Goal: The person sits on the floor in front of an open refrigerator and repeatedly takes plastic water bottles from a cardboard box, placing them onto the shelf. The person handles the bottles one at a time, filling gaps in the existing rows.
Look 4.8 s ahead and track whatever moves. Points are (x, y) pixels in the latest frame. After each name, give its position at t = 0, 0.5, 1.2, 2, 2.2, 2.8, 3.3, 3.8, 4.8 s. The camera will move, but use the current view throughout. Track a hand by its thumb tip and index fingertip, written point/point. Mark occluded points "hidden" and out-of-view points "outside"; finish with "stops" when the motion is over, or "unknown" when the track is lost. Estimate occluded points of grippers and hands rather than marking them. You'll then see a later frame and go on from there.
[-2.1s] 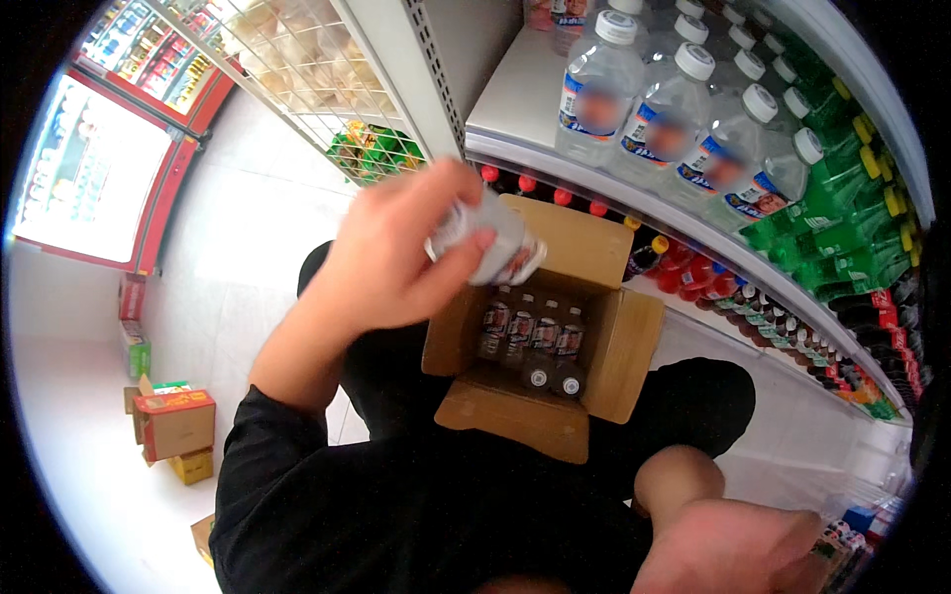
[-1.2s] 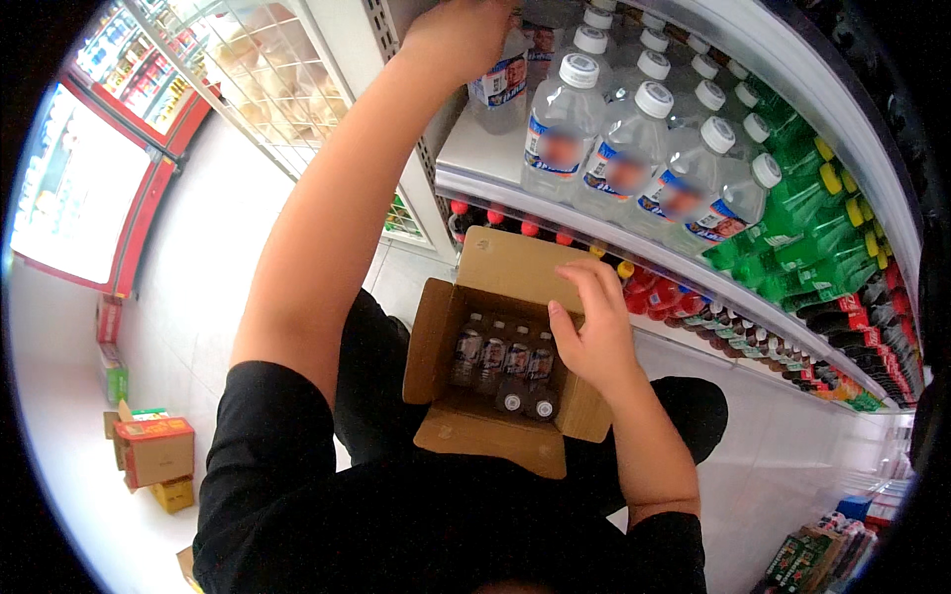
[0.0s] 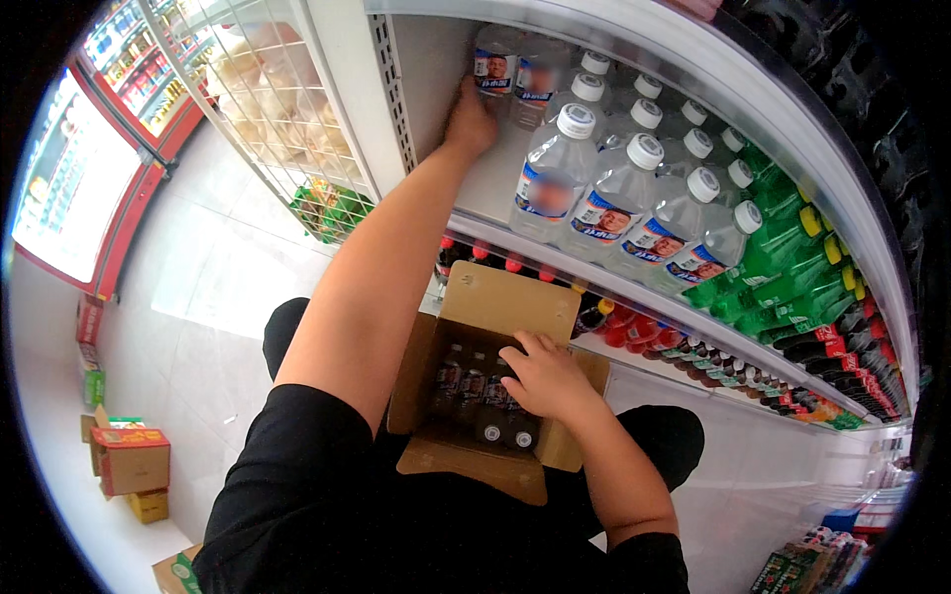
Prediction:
clear water bottle with blue label: (495, 68) (496, 66) (470, 51) (489, 72) stops
clear water bottle with blue label: (492, 426) (492, 426) (492, 426) (477, 429) (470, 429) (487, 407) (498, 380) (475, 291) (505, 112)
left hand: (487, 104)/(472, 76) (526, 115)/(474, 82) (487, 123)/(452, 80) (497, 331)/(510, 320) (504, 343)/(517, 333) (499, 365)/(512, 351) (512, 388)/(534, 351) (414, 273)/(506, 285) (510, 137)/(500, 94)
right hand: (508, 380)/(507, 354) (508, 389)/(512, 367) (488, 397)/(488, 374) (477, 445)/(471, 414) (476, 445)/(463, 424) (493, 408)/(477, 395) (545, 340)/(531, 334) (562, 316)/(549, 315) (522, 356)/(522, 339)

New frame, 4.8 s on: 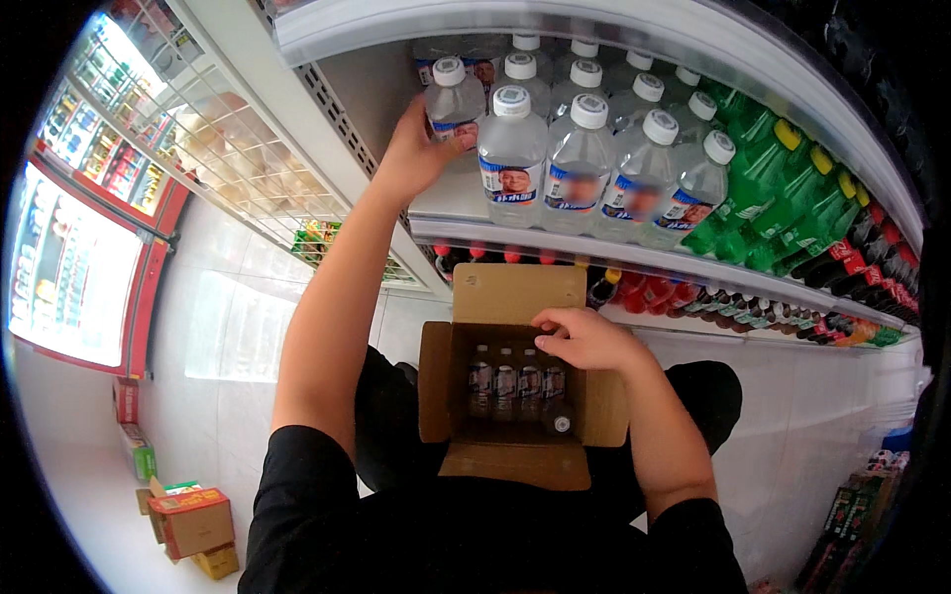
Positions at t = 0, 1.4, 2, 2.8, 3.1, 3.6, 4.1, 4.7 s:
clear water bottle with blue label: (456, 113) (471, 92) stops
clear water bottle with blue label: (559, 417) (535, 422) (558, 423) (513, 370) (414, 250) (400, 159) (428, 115) (419, 93)
left hand: (471, 135)/(452, 96) (463, 251)/(467, 230) (523, 330)/(532, 317) (506, 411)/(546, 362) (415, 292)/(458, 227) (444, 184)/(405, 150) (434, 134)/(406, 108) (430, 105)/(409, 92)
right hand: (539, 343)/(536, 327) (540, 441)/(539, 430) (564, 429)/(554, 422) (607, 310)/(550, 316) (620, 298)/(577, 285) (589, 289)/(567, 280) (575, 300)/(552, 287) (556, 318)/(533, 306)

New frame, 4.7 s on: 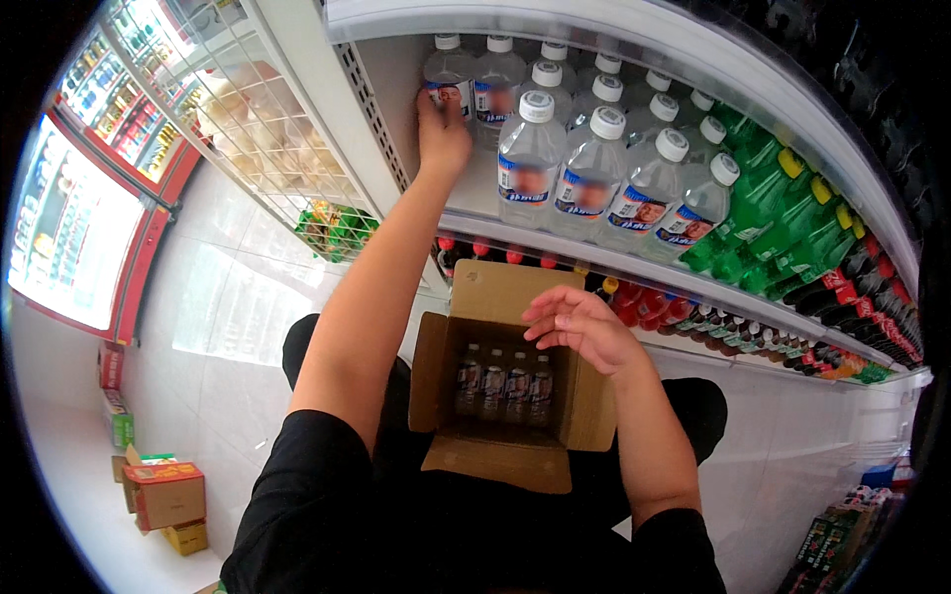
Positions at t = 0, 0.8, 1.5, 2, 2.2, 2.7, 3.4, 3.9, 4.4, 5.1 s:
clear water bottle with blue label: (517, 386) (517, 386) (517, 386) (517, 386) (517, 386) (517, 386) (520, 416) (506, 409) (495, 373) (416, 217)
clear water bottle with blue label: (541, 389) (541, 389) (541, 389) hidden hidden hidden (539, 421) (535, 416) (525, 416) (525, 416)
left hand: (456, 102)/(437, 87) (476, 130)/(445, 109) (490, 327)/(501, 316) (470, 351)/(478, 328) (472, 351)/(478, 329) (474, 351)/(478, 331) (477, 356)/(480, 335) (489, 366)/(505, 336) (491, 403)/(521, 361) (426, 245)/(434, 193)
right hand: (557, 319)/(536, 305) (525, 328)/(514, 321) (524, 395)/(522, 388) (507, 373)/(508, 353) (518, 382)/(521, 364) (523, 368)/(530, 358) (520, 411)/(524, 399) (519, 427)/(530, 414) (547, 369)/(568, 373) (513, 430)/(520, 415)

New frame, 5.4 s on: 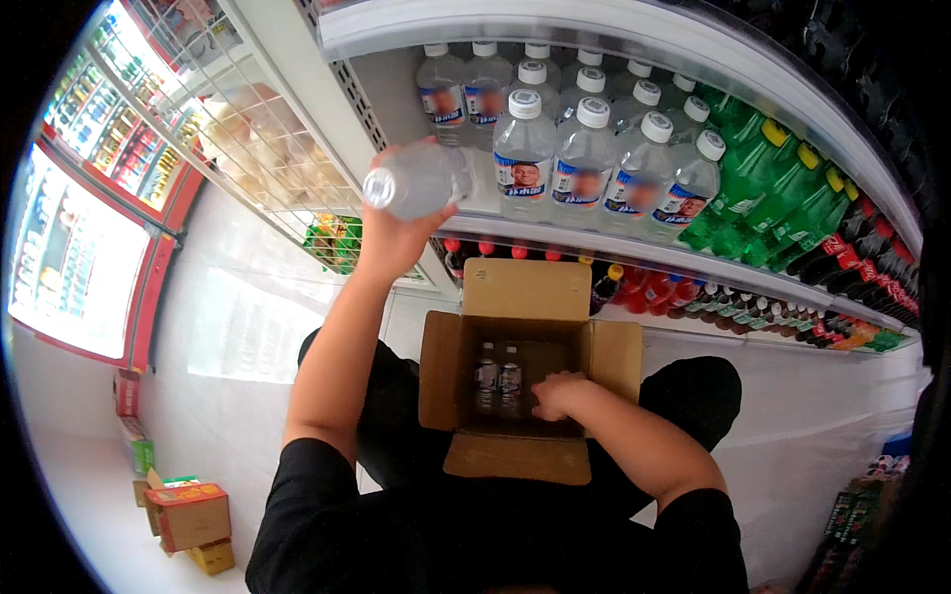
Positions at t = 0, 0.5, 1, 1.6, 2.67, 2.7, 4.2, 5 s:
clear water bottle with blue label: (421, 181) (475, 121) stops
clear water bottle with blue label: (542, 404) (543, 413) (544, 419) (549, 417) (508, 341) (507, 333) (432, 143) (429, 132)
left hand: (452, 207)/(422, 152) (478, 144)/(472, 114) (469, 176)/(461, 145) (499, 274)/(507, 257) (539, 377)/(550, 329) (540, 372)/(549, 325) (441, 171)/(402, 134) (429, 176)/(411, 142)
right hand: (536, 415)/(542, 395) (531, 419)/(540, 403) (541, 430)/(547, 424) (558, 425)/(557, 420) (592, 308)/(583, 297) (595, 300)/(585, 292) (570, 308)/(563, 310) (553, 319)/(546, 321)

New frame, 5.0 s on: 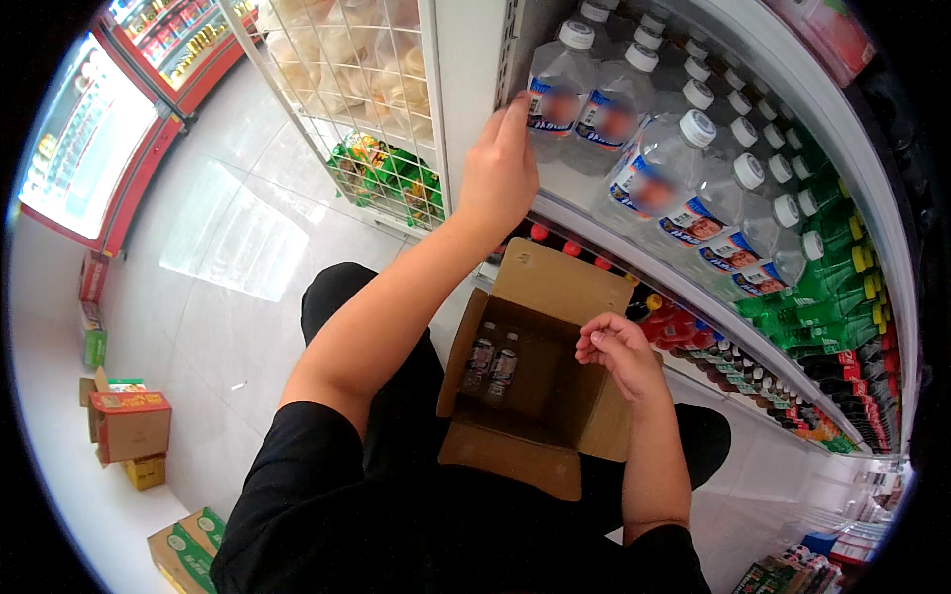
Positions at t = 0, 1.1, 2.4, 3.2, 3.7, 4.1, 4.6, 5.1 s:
clear water bottle with blue label: (504, 365) (504, 365) (502, 369) (510, 370) (521, 379) (555, 343) (565, 277) (506, 154)
left hand: (527, 141)/(524, 95) (524, 166)/(528, 116) (551, 201)/(560, 185) (534, 208)/(545, 196) (565, 305)/(569, 296) (569, 366)/(567, 304) (534, 281)/(582, 268) (520, 190)/(515, 146)
right hand: (592, 332)/(584, 332) (523, 390)/(526, 381) (483, 358)/(492, 338) (495, 375)/(494, 351) (513, 372)/(515, 342) (585, 308)/(587, 295) (617, 309)/(600, 297) (574, 327)/(571, 322)

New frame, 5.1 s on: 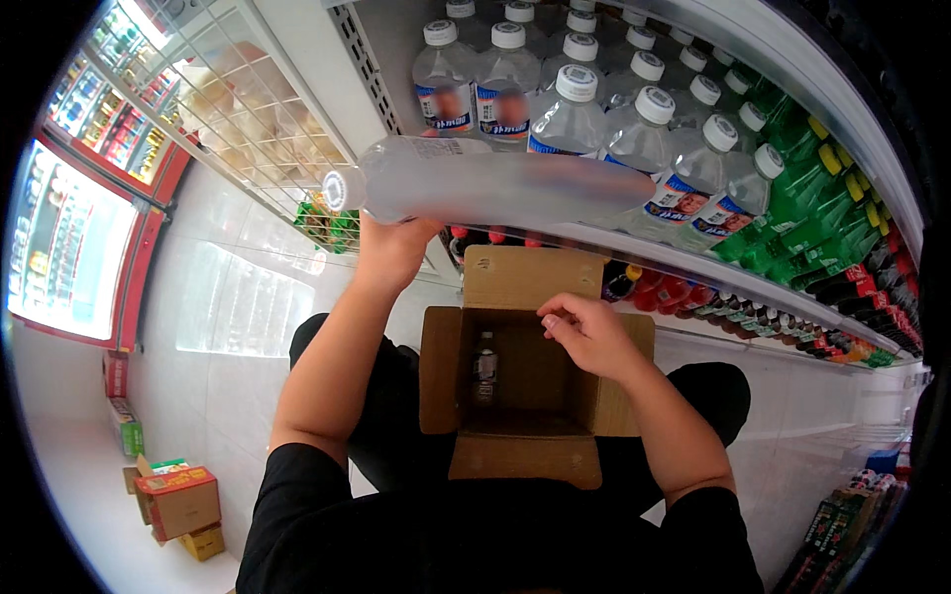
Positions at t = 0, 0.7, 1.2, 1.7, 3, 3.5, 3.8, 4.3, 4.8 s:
clear water bottle with blue label: (412, 178) (489, 140) stops
clear water bottle with blue label: (484, 368) (484, 368) (484, 368) (489, 368) (495, 342) (489, 377) (511, 340) (357, 198) (402, 178)
left hand: (447, 205)/(430, 165) (472, 179)/(458, 151) (466, 192)/(462, 164) (432, 197)/(439, 186) (477, 281)/(482, 274) (533, 339)/(520, 272) (538, 362)/(543, 306) (391, 230)/(366, 160) (429, 203)/(394, 148)
right hand: (547, 320)/(544, 315) (529, 361)/(529, 346) (492, 394)/(491, 379) (483, 362)/(490, 353) (516, 328)/(505, 333) (520, 299)/(516, 299) (548, 306)/(553, 267) (591, 347)/(586, 321) (586, 353)/(585, 327)

